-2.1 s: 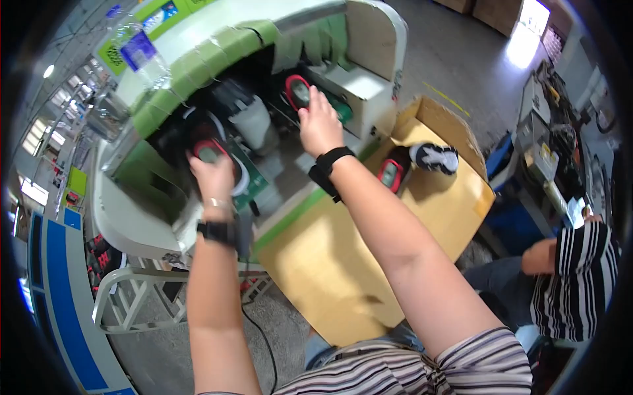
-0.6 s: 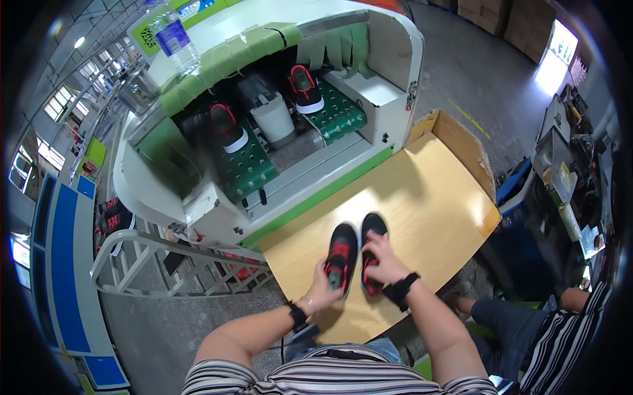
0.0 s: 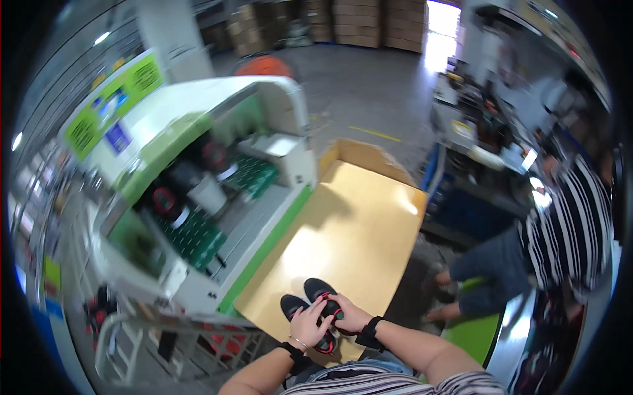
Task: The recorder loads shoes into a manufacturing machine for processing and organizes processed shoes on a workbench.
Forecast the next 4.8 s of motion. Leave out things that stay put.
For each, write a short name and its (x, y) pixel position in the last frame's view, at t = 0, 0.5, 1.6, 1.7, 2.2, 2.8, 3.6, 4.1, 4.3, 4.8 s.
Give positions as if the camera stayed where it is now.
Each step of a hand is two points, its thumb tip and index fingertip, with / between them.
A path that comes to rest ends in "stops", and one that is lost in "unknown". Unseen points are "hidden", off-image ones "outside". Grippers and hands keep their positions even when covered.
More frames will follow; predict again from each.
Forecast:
black and red sneaker: hidden hidden hidden hidden (316, 234) (298, 268) (275, 297) (264, 316) stops
left hand: (333, 319)/(325, 302) (325, 314)/(320, 295) (333, 324)/(333, 301) (332, 323)/(331, 301) (331, 322)/(331, 300) (280, 274)/(272, 270) (270, 299)/(264, 286) (282, 328)/(261, 312) stops
right hand: (332, 322)/(328, 297) (326, 320)/(335, 291) (339, 324)/(352, 300) (338, 325)/(351, 301) (339, 325)/(352, 301) (337, 326)/(350, 301) (341, 327)/(354, 302) stops

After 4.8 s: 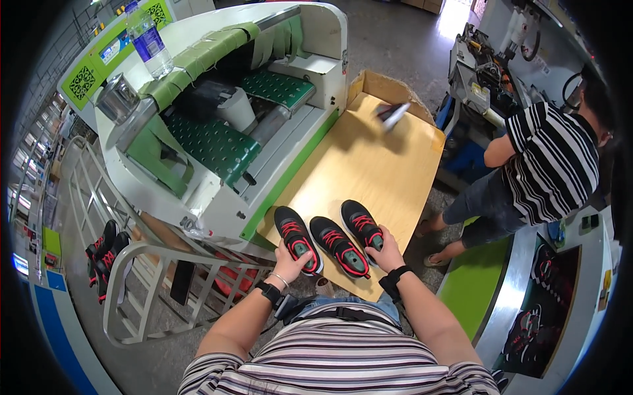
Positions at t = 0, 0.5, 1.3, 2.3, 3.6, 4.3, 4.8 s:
black and red sneaker: (362, 225) (366, 227) (377, 217) (385, 216) (388, 219) (385, 218) (298, 82)
black and red sneaker: (392, 115) (392, 115) (388, 113) (364, 223) (358, 227) stops
black and red sneaker: hidden hidden hidden hidden (333, 168) (356, 171) (231, 132)
left hand: (312, 255)/(283, 237) (314, 203)/(298, 187) (340, 153)/(325, 134) (370, 240)/(367, 220) (319, 181)/(302, 179) (355, 187)/(339, 165) (249, 150)/(216, 146)
right hand: (368, 250)/(382, 225) (375, 249)/(386, 228) (374, 246)/(388, 225) (381, 241)/(396, 222) (389, 245)/(405, 224) (387, 249)/(401, 223) (313, 96)/(322, 74)

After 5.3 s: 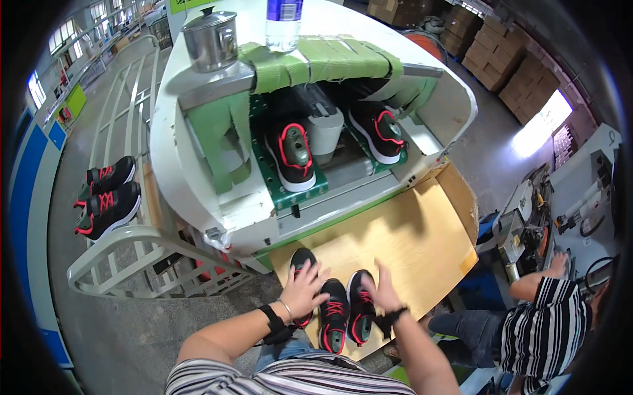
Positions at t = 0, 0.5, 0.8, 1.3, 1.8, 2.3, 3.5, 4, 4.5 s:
black and red sneaker: (361, 306) (362, 299) (362, 301) (391, 319) (361, 313) stops
black and red sneaker: hidden hidden (434, 226) (434, 226) (434, 226) (425, 237) (385, 320) (386, 323) (390, 325)
black and red sneaker: hidden hidden hidden hidden hidden hidden (468, 274) (468, 274) (361, 243)
left hand: (328, 296)/(326, 273) (320, 286)/(321, 282) (319, 287)/(321, 283) (347, 266)/(344, 257) (335, 317)/(340, 296) (333, 315)/(334, 297) (336, 297)/(330, 292) (339, 305)/(337, 301) (343, 242)/(323, 222)
right hand: (363, 281)/(378, 260) (353, 318)/(378, 302) (353, 320)/(378, 303) (376, 335)/(402, 325) (401, 274)/(414, 262) (410, 255)/(423, 248) (362, 327)/(384, 319) (369, 340)/(390, 332) (373, 342)/(394, 335)

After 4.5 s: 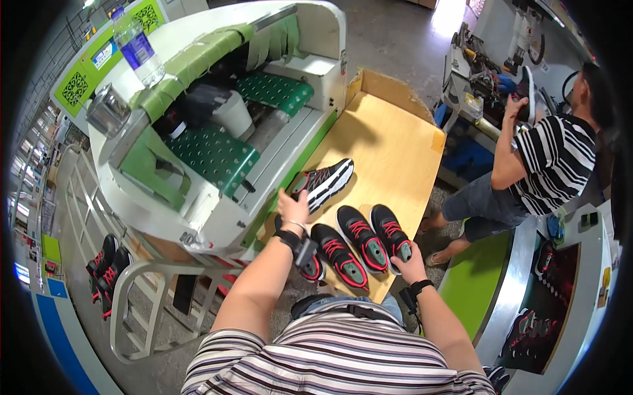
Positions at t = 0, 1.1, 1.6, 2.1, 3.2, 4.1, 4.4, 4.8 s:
black and red sneaker: (362, 238) (362, 238) (362, 238) (355, 238) (392, 212) (386, 229) stops
black and red sneaker: (392, 235) (315, 90) (255, 80) stops
black and red sneaker: (322, 185) (251, 136) (208, 137) stops
black and red sneaker: hidden hidden hidden (339, 144) (335, 171) (357, 239) stops
left hand: (304, 193)/(279, 189) (259, 175)/(234, 165) (269, 183)/(230, 176) (315, 253)/(311, 234) (344, 179)/(333, 182) (335, 250)/(336, 240) (327, 253)/(324, 243) (329, 248)/(327, 240)
right hand: (393, 260)/(407, 242) (336, 116)/(341, 99) (314, 170)/(317, 136) (363, 263)/(373, 234) (388, 241)/(406, 219) (374, 252)/(389, 224) (369, 248)/(386, 224) (371, 247)/(389, 224)

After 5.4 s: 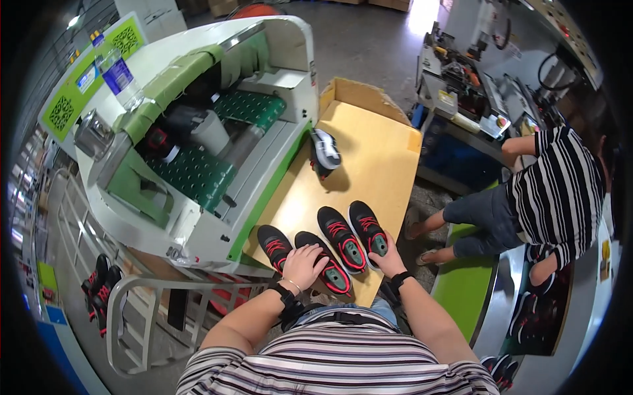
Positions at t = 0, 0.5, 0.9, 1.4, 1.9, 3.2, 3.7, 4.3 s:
black and red sneaker: (369, 229) (365, 228) (369, 231) (323, 112) (221, 95) stops
black and red sneaker: (341, 238) (341, 238) (341, 238) (341, 238) (341, 238) (347, 235) (358, 239) (366, 234)
black and red sneaker: (324, 152) (333, 155) (362, 138) (249, 134) (178, 153) stops
black and red sneaker: hidden hidden hidden hidden hidden (303, 161) (298, 163) (315, 193)
left hand: (325, 259)/(319, 248) (328, 169)/(305, 173) (374, 162)/(353, 140) (254, 172)/(216, 155) (246, 181)/(217, 167) (311, 250)/(306, 243) (311, 173)/(294, 164) (317, 215)/(304, 189)
right hand: (369, 256)/(386, 231) (365, 264)/(381, 237) (369, 267)/(384, 239) (345, 150)/(348, 131) (292, 156)/(290, 132) (354, 255)/(363, 229) (370, 262)/(382, 236) (369, 260)/(382, 235)

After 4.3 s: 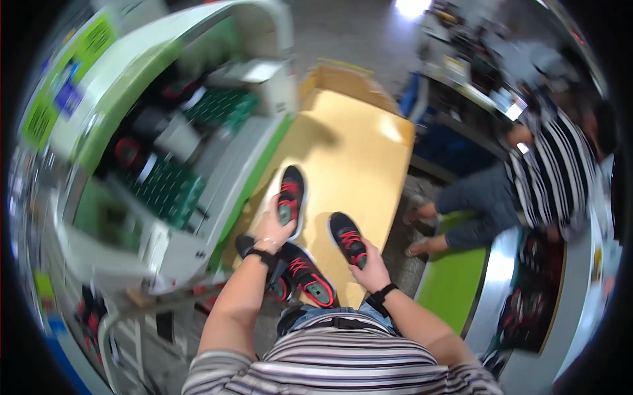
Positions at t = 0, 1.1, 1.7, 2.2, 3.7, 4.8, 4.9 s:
black and red sneaker: (348, 240) (346, 241) (348, 252) (346, 244) (167, 118) stops
black and red sneaker: (290, 200) (267, 209) stops
black and red sneaker: hidden hidden (287, 181) (308, 180) (135, 202) stops
left hand: (295, 220)/(279, 193) (284, 255)/(279, 240) (289, 250)/(277, 237) (325, 198)/(293, 188) (286, 261)/(274, 251) (274, 261)/(275, 258) (274, 261)/(275, 258)
right hand: (353, 267)/(366, 240) (346, 260)/(360, 231) (362, 260)/(374, 232) (354, 265)/(368, 237) (342, 257)/(336, 225) (308, 296)/(308, 261) (309, 296)/(309, 261)

